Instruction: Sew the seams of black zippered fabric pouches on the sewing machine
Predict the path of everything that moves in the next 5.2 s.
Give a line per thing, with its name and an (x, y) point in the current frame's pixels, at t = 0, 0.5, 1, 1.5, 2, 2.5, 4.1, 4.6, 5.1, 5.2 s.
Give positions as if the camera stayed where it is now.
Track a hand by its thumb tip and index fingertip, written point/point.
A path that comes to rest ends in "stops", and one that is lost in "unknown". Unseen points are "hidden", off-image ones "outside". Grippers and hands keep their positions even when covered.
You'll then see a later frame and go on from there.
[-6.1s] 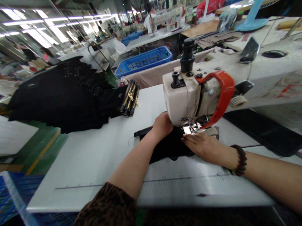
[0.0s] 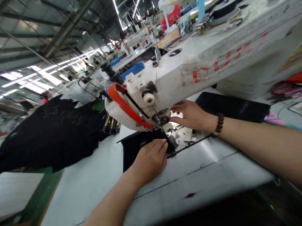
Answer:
black zippered fabric pouch: (141, 146) (138, 147) (138, 148) (140, 148) (140, 148) (141, 149) hidden hidden hidden (156, 156)
left hand: (167, 153)/(169, 146) (167, 152)/(168, 150) (167, 155)/(166, 157) (167, 157)/(167, 158) (168, 158)/(169, 160) (170, 161)/(169, 163) unknown
right hand: (168, 118)/(167, 114) (168, 118)/(169, 115) (167, 117)/(170, 114) (169, 116)/(171, 115) (170, 116)/(170, 115) (170, 116)/(171, 115) (173, 141)/(171, 143) (173, 144)/(173, 144) (172, 124)/(176, 128) (173, 123)/(176, 127)

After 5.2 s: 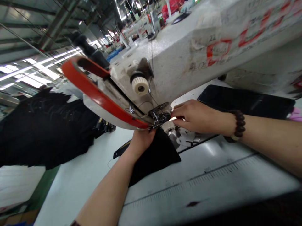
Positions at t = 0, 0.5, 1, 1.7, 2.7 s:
left hand: (154, 126)/(156, 120) (159, 130)/(157, 117) (163, 135)/(159, 119) stops
right hand: (174, 120)/(178, 125) (170, 115)/(179, 122) (172, 113)/(181, 119) (171, 113)/(181, 118) (171, 120)/(182, 126)

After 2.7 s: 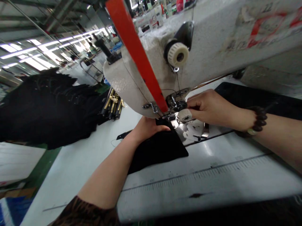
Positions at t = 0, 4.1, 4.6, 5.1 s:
left hand: (167, 128)/(166, 113) (164, 128)/(165, 116) (164, 128)/(165, 116) (164, 140)/(163, 129)

